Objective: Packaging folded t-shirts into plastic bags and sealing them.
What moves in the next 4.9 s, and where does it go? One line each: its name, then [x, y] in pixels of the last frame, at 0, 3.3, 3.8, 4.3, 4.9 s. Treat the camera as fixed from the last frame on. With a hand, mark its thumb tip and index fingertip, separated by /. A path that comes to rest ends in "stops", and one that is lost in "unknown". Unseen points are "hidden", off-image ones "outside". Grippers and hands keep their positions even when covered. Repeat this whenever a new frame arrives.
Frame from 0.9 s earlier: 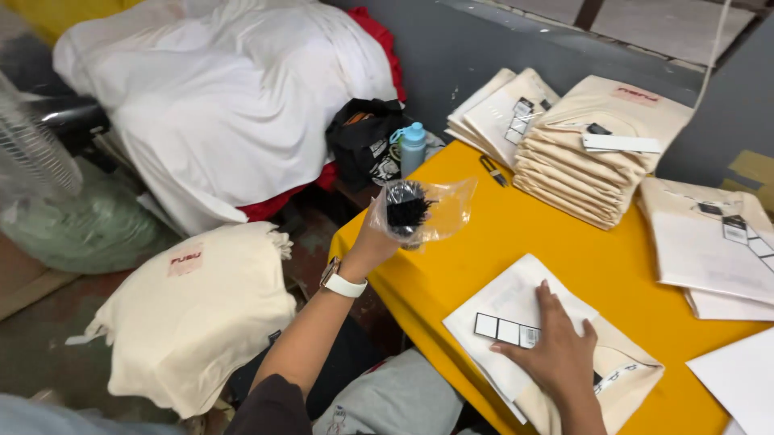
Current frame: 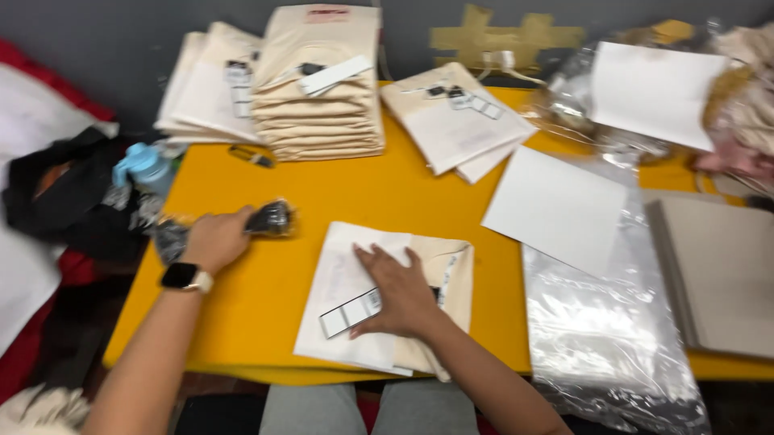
folded cream t-shirt with paper and tag: [385, 300] [345, 275] [349, 280] [356, 274] [380, 295]
left hand: [245, 227]/[248, 221] [355, 256]/[351, 227] [360, 256]/[344, 215] [340, 298]/[337, 257] [342, 287]/[341, 273]

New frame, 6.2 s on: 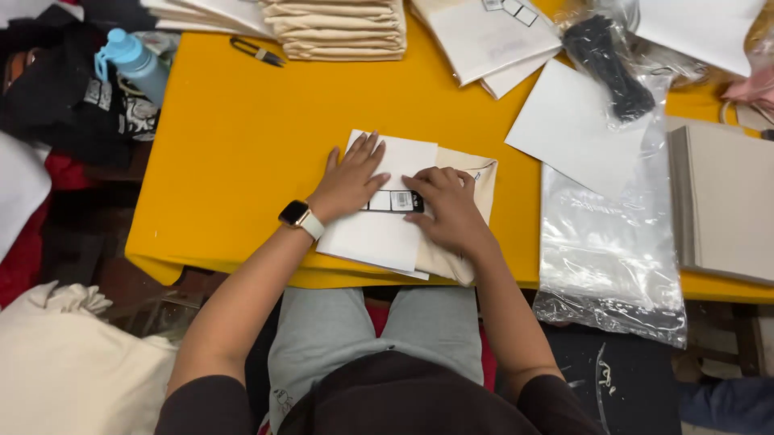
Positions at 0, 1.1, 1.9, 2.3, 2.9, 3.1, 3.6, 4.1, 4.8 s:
white paper sheets: [578, 128] [578, 128] [578, 128] [578, 128] [578, 128] [584, 125] [584, 119] [587, 113] [571, 88]
left hand: [388, 174]/[385, 147] [392, 180]/[393, 150] [383, 169]/[381, 140] [376, 156]/[369, 130] [401, 180]/[397, 151] [404, 182]/[399, 153] [407, 178]/[401, 150] stops
right hand: [406, 220]/[403, 183] [379, 245]/[394, 173] [377, 231]/[394, 171] [376, 236]/[395, 177] [563, 198]/[599, 123] [576, 175]/[588, 130] [521, 157]/[537, 99] [545, 134]/[545, 104] [595, 78]/[612, 61]

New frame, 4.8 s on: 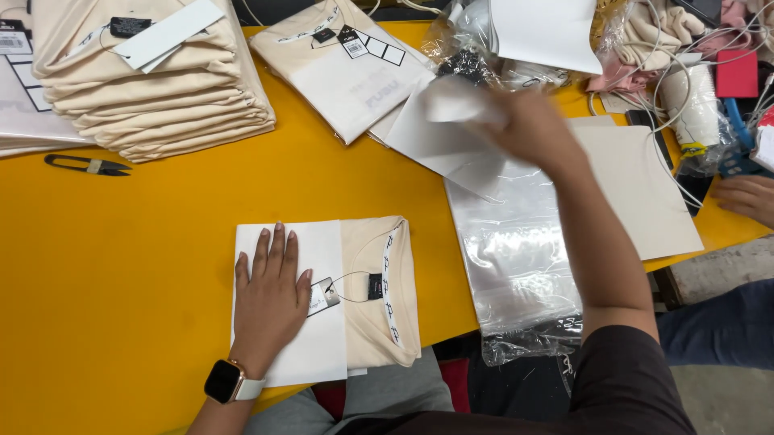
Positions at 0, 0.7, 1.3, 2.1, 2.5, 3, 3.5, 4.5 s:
bag of black tag strings: [467, 68] [467, 68] [467, 68] [495, 83] [623, 127] [616, 145] [624, 124] [618, 125]
white paper sheets: [447, 135] [431, 121] [548, 40] [544, 49] stops
right hand: [466, 125]/[478, 101] [460, 74]/[473, 66] [519, 48]/[544, 44] [524, 95]/[519, 86] [651, 140]/[648, 128] [648, 188]/[654, 183] [661, 151]/[676, 151] [526, 369]/[540, 328]

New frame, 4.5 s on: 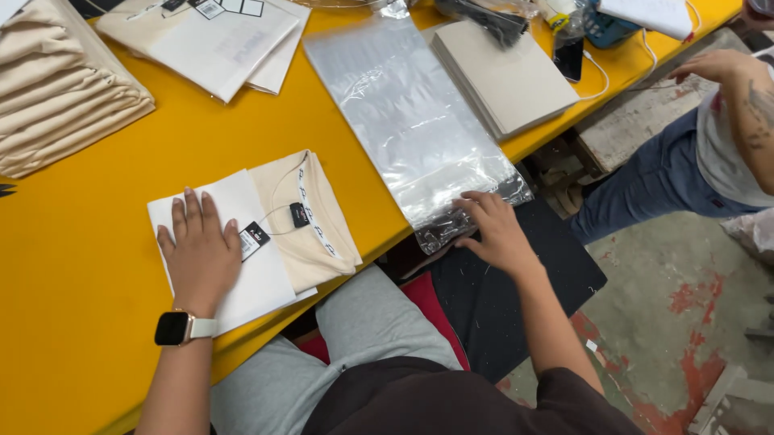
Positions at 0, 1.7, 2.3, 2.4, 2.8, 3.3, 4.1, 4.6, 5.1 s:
folded cream t-shirt with paper and tag: [256, 242] [271, 225] [265, 236] [264, 237] [264, 238] [257, 238] stops
clear plastic bag: hidden [418, 126] [409, 111] [406, 99] [284, 58] [40, 259] [23, 292] outside [14, 269]
left hand: [234, 222]/[208, 199] [237, 224]/[209, 194] [238, 219]/[209, 190] [238, 217]/[209, 189] [234, 201]/[201, 182] [7, 282]/outside [173, 308]/[126, 289] [79, 299]/[71, 298] [71, 281]/[61, 260]
right hand: [458, 244]/[457, 204] [335, 63]/[339, 52] outside outside outside [125, 133]/[128, 110] [150, 163]/[167, 160] [233, 199]/[233, 174] [222, 198]/[219, 176]

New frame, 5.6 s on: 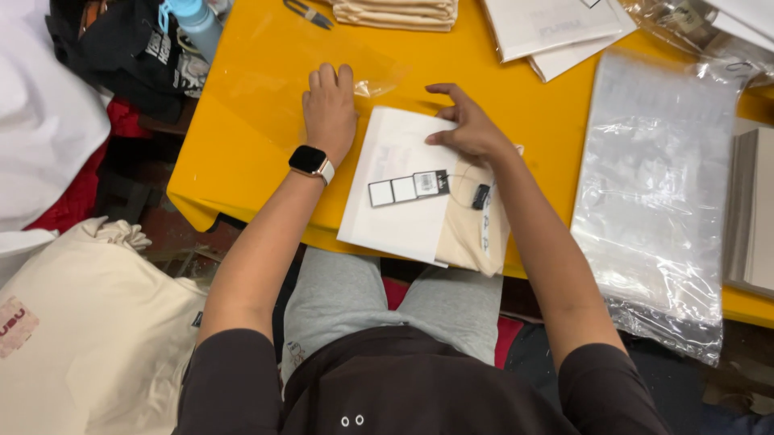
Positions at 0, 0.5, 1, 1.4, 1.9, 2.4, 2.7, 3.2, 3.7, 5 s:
folded cream t-shirt with paper and tag: [429, 190] [408, 178] [410, 177] [403, 176] [402, 171] [403, 170] [412, 170] [409, 171] [374, 179] [422, 132]
clear plastic bag: [308, 66] [308, 75] [298, 103] [295, 139] [281, 135] [287, 129] [304, 133] [315, 137] [314, 146] [402, 114]
left hand: [345, 107]/[346, 82] [349, 140]/[381, 122] [293, 181]/[298, 179] [310, 220]/[316, 222] [327, 221]/[328, 229] [387, 215]/[385, 175] [400, 219]/[416, 193] [426, 146]/[419, 106] [439, 171]/[443, 136] [405, 207]/[436, 200]
right hand: [430, 141]/[428, 92] [414, 126]/[423, 61] [416, 127]/[408, 109] [416, 126]/[413, 111] [421, 122]/[421, 102] [427, 121]/[421, 67] [443, 138]/[450, 123] [494, 170]/[493, 184] [429, 192]/[443, 168] [432, 198]/[414, 187]

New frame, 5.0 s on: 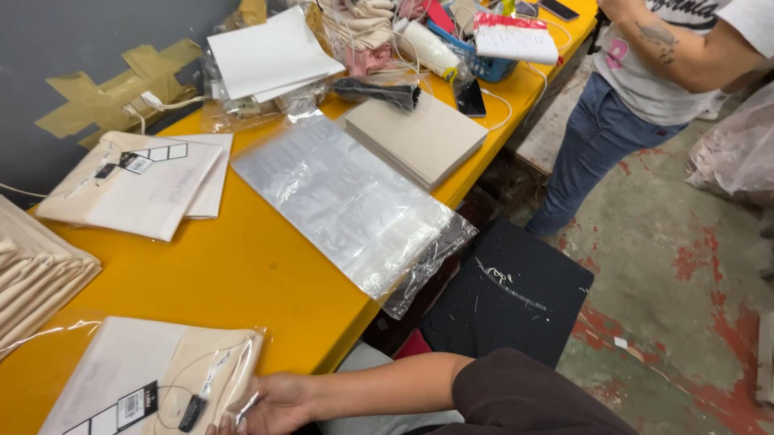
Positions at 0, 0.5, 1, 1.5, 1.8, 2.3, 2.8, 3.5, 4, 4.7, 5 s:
folded cream t-shirt with paper and tag: [151, 387] [156, 398] [153, 416] outside [130, 432] [163, 427] [142, 401] [144, 405] [142, 406] [186, 402] [257, 369]
clear plastic bag: [127, 387] [141, 397] [165, 410] outside [166, 413] [194, 392] [199, 365] [180, 392] [170, 400] [204, 375] [224, 363]
right hand: [233, 403]/[209, 416] [232, 421]/[199, 420] [229, 432]/outside [229, 383]/[199, 395] [278, 308]/[248, 333] [302, 284]/[309, 260] [297, 300]/[308, 276] [256, 365]/[230, 362] [218, 390]/[186, 383] [345, 269]/[329, 267] [294, 296]/[289, 279]

